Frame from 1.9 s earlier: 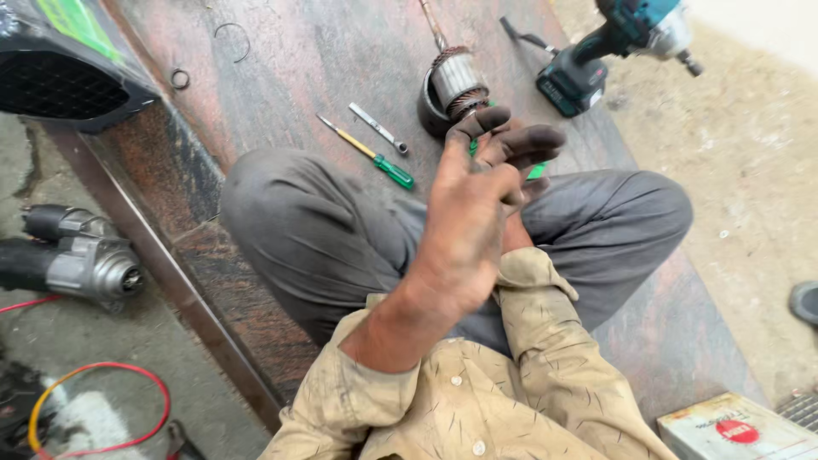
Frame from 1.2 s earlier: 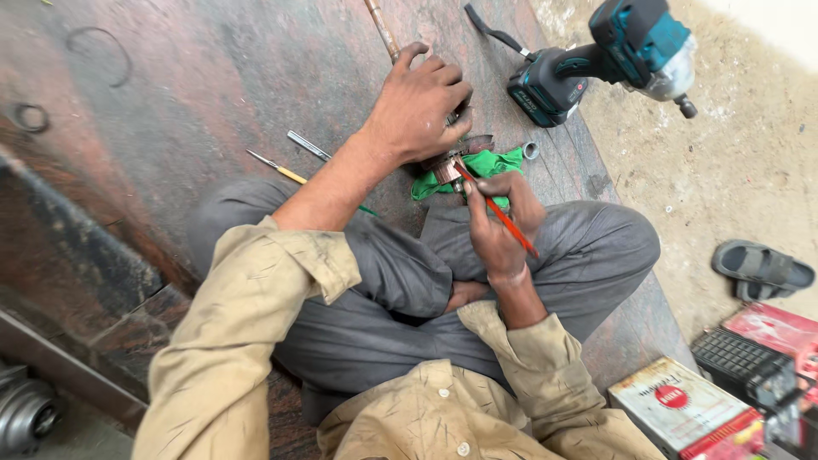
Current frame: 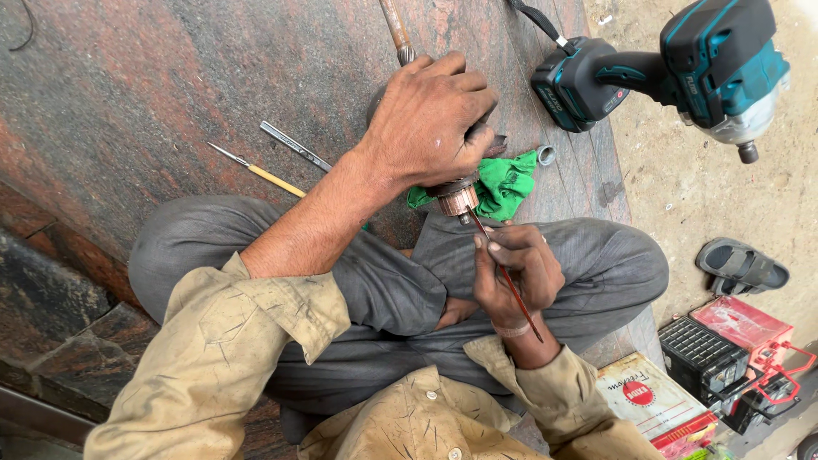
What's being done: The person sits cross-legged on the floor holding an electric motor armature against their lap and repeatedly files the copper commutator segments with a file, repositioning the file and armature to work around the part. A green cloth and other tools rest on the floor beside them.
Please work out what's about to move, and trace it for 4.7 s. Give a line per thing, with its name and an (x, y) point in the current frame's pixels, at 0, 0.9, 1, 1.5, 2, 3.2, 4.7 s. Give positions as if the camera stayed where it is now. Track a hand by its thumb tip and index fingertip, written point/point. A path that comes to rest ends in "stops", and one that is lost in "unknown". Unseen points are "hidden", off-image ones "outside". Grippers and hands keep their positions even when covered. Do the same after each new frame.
thin red file blade: (506, 275) (500, 272) (503, 274) (498, 262) (499, 270) (503, 280) (483, 277)
right hand: (478, 229)/(497, 248) (477, 231)/(497, 249) (478, 233)/(498, 251) (476, 228)/(495, 245) (473, 227)/(494, 246) (478, 243)/(494, 262) (457, 260)/(473, 253)

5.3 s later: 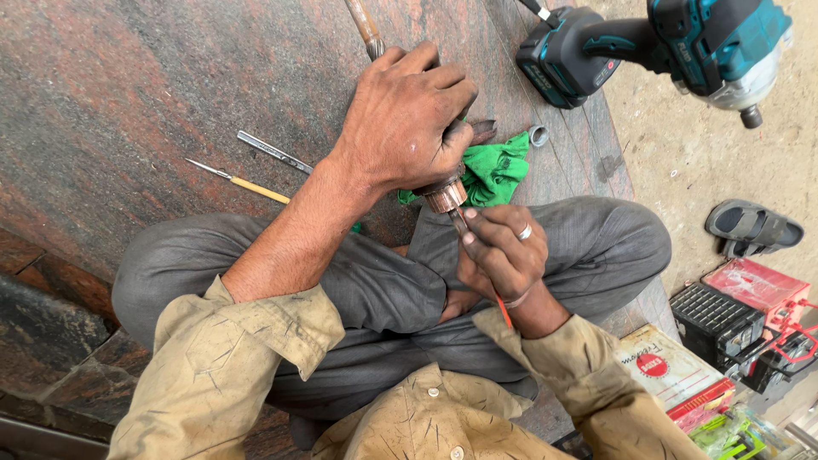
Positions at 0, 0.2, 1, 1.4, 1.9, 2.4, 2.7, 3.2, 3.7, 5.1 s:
motor armature with copper commutator: (415, 126) (416, 126) (413, 126) (413, 129) (413, 145) (412, 140) (413, 138) (414, 133) stops
thin red file blade: (481, 262) (490, 276) (481, 271) (489, 215) (539, 252) (527, 271) (499, 267) (485, 271) (496, 274) (512, 276)
left hand: (464, 131)/(453, 105) (466, 134)/(458, 103) (459, 132)/(448, 103) (457, 136)/(454, 106) (447, 173)/(453, 129) (451, 154)/(455, 112) (461, 141)/(457, 105) (465, 140)/(457, 104) (466, 141)/(458, 102) (470, 135)/(461, 101)
right hand: (465, 232)/(470, 241) (469, 233)/(475, 244) (460, 237)/(469, 245) (483, 236)/(494, 244) (490, 232)/(516, 229) (483, 239)/(507, 246) (468, 227)/(489, 241) (465, 231)/(477, 243) (473, 234)/(489, 246) (476, 232)/(501, 250)

